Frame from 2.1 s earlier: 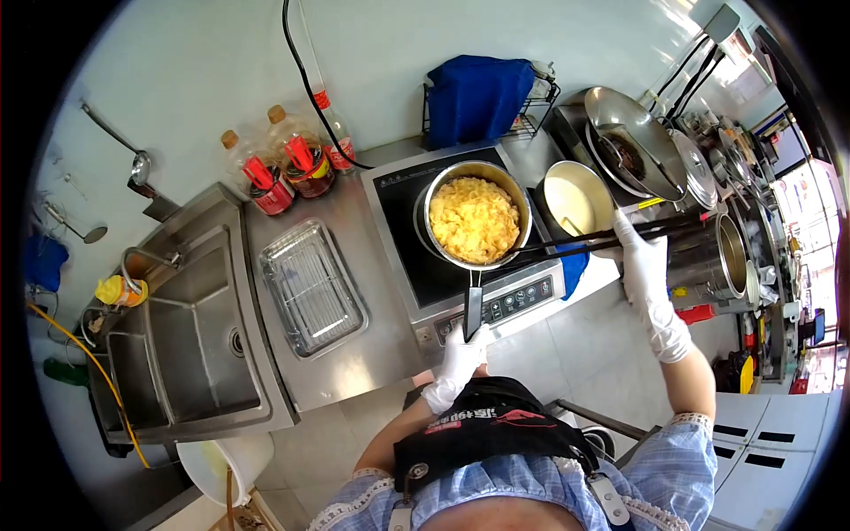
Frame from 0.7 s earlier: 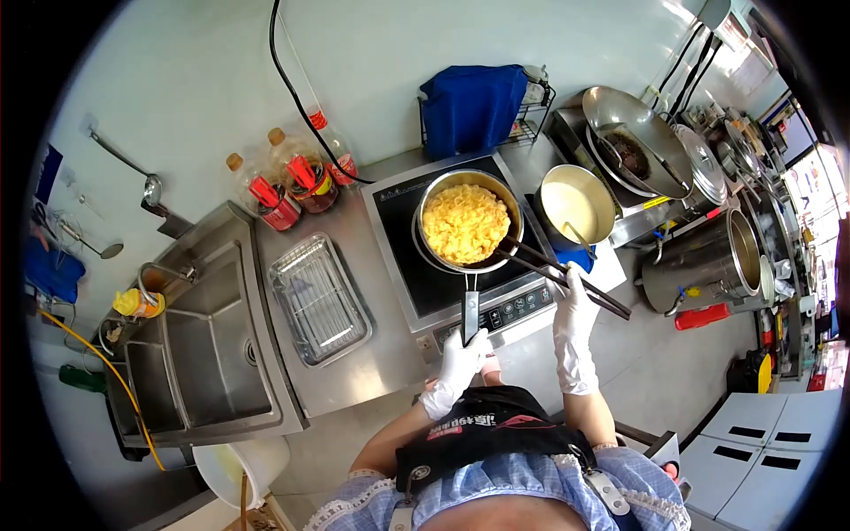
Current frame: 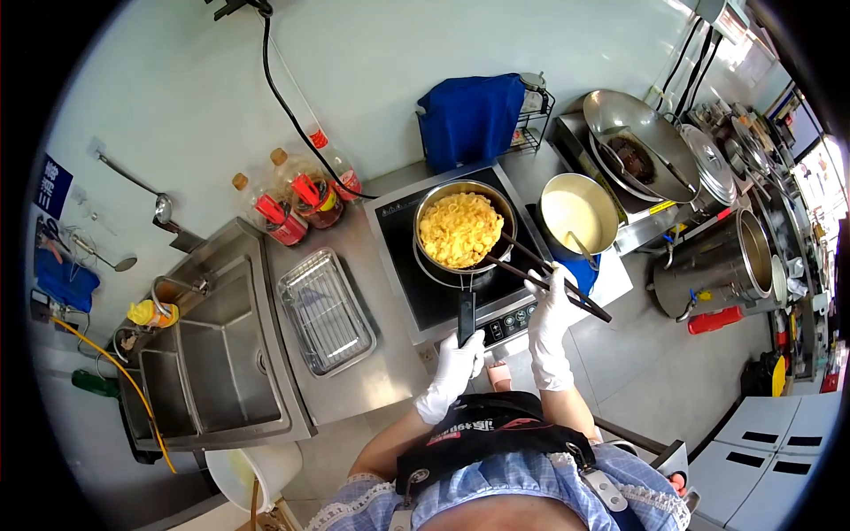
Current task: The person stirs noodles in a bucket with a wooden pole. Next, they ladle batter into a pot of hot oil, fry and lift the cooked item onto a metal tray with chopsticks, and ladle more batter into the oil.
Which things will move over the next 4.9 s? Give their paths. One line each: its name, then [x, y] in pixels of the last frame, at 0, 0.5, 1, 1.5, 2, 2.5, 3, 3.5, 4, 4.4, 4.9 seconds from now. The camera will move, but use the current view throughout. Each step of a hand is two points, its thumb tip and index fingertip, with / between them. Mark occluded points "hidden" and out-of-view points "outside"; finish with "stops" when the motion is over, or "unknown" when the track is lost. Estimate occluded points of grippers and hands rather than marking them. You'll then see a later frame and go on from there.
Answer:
long dark chopsticks: [549, 279] [565, 274] [580, 262] [589, 259] [585, 259] [588, 262] [590, 262] [595, 259] [598, 247] [607, 233] [614, 225]
round golden fritter: [460, 230] [465, 223] [472, 207] [474, 201] [474, 208] [476, 208] [478, 207] [478, 203] [483, 199] [491, 190] [492, 185]
metal tray with wire rack: [325, 312] [325, 312] [325, 312] [325, 312] [326, 322] [328, 329] stops
left hand: [481, 333]/[479, 342] [477, 331]/[476, 341] [434, 332]/[442, 334] [378, 353]/[365, 344] [370, 367]/[361, 367] [334, 397]/[329, 393] [356, 407]/[340, 397] [381, 413]/[366, 403] [401, 414]/[385, 406] [418, 416]/[402, 408] unknown
right hand: [561, 270]/[555, 265] [577, 263]/[570, 255] [597, 253]/[591, 242] [605, 251]/[597, 239] [603, 251]/[591, 239] [606, 254]/[598, 241] [607, 254]/[598, 241] [610, 249]/[601, 234] [615, 236]/[604, 223] [624, 221]/[612, 210] [626, 211]/[617, 201]

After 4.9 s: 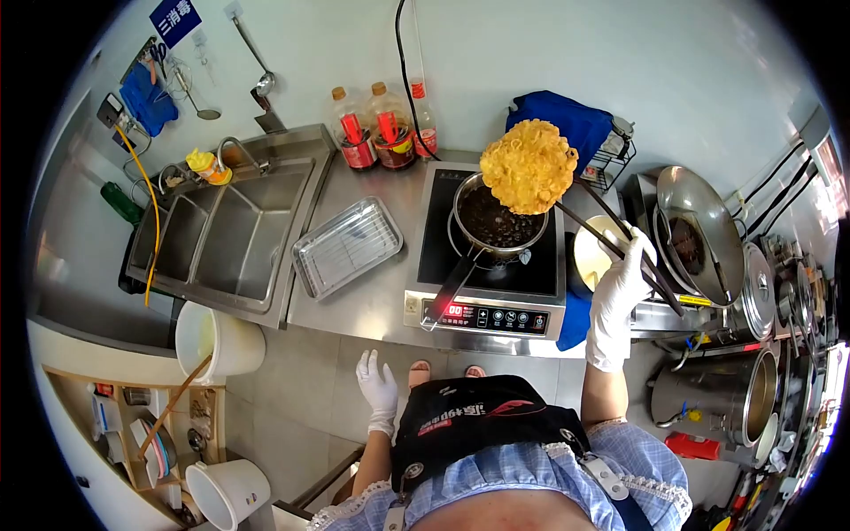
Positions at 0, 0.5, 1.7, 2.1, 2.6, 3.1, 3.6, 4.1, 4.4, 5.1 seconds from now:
long dark chopsticks: [623, 250] [622, 249] [383, 245] [363, 270] [368, 286] [369, 291] [368, 303] [320, 308] [327, 295] [381, 306]
round golden fritter: [529, 167] [526, 170] [336, 207] [323, 252] [329, 261] stops
steel batter ladle: hidden hidden hidden hidden hidden hidden hidden [596, 285] [596, 285] [612, 275]
right hand: [638, 240]/[635, 230] [636, 240]/[632, 230] [393, 234]/[395, 231] [369, 261]/[370, 260] [376, 281]/[379, 279] [381, 290]/[382, 287] [385, 308]/[386, 301] [327, 335]/[320, 313] [550, 334]/[570, 326] [622, 258]/[621, 265]

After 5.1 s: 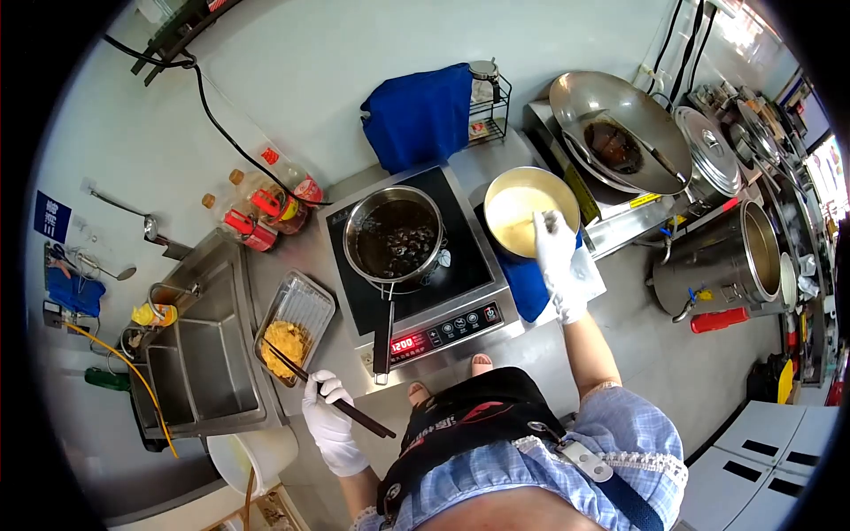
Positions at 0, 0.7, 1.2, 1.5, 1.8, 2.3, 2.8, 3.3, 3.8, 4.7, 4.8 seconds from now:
long dark chopsticks: [328, 392] [333, 388] [320, 397] [313, 398] [307, 400] [294, 420] [292, 432] stops
steel batter ladle: [542, 228] [562, 230] [581, 252] [593, 261] [588, 266] [471, 226] [412, 220] [409, 229] [405, 231] [392, 225] [392, 224]
left hand: [312, 376]/[314, 378] [319, 371]/[319, 375] [308, 380]/[308, 383] [303, 380]/[303, 383] [297, 383]/[297, 386] [282, 404]/[282, 408] [281, 420]/[281, 422] stops
right hand: [539, 215]/[543, 220] [597, 219]/[590, 229] [618, 248]/[608, 257] [629, 261]/[620, 269] [629, 263]/[619, 273] [498, 213]/[491, 226] [407, 217]/[407, 227] [403, 229]/[406, 239] [398, 234]/[401, 244] [384, 232]/[384, 242] [384, 233]/[385, 241]

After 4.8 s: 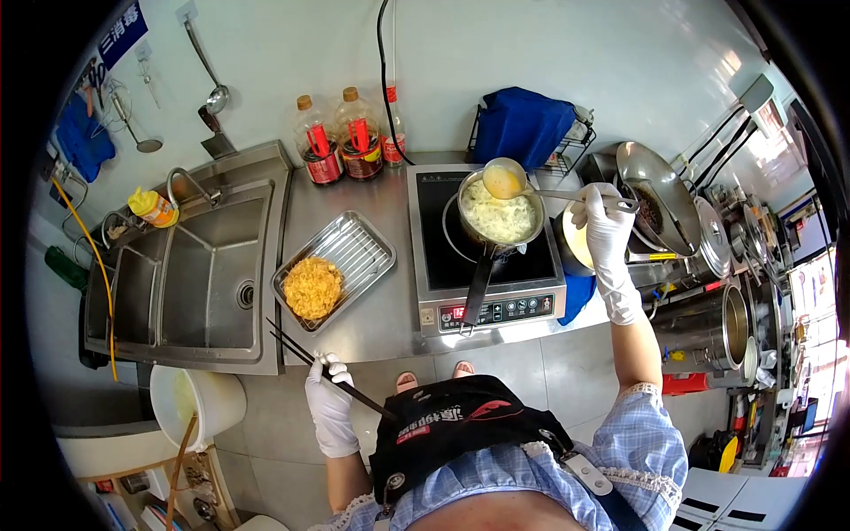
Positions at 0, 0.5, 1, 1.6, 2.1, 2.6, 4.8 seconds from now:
steel batter ladle: [550, 192] [551, 192] [548, 190] [549, 189] [548, 188] [549, 189] [537, 181]
right hand: [590, 190]/[581, 196] [590, 189]/[581, 195] [587, 188]/[579, 195] [588, 189]/[579, 196] [586, 188]/[578, 195] [587, 189]/[579, 195] [569, 187]/[564, 190]

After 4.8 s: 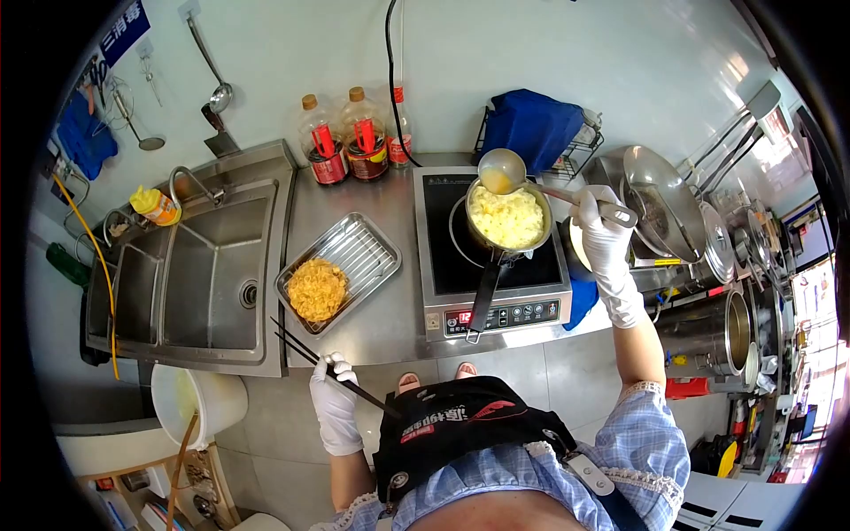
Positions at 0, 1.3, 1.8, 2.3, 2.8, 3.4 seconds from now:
steel batter ladle: [549, 190] [554, 181] [554, 173] [550, 167] stops
right hand: [581, 197]/[576, 200] [578, 190]/[575, 193] [579, 186]/[577, 186] [575, 180]/[572, 180] stops

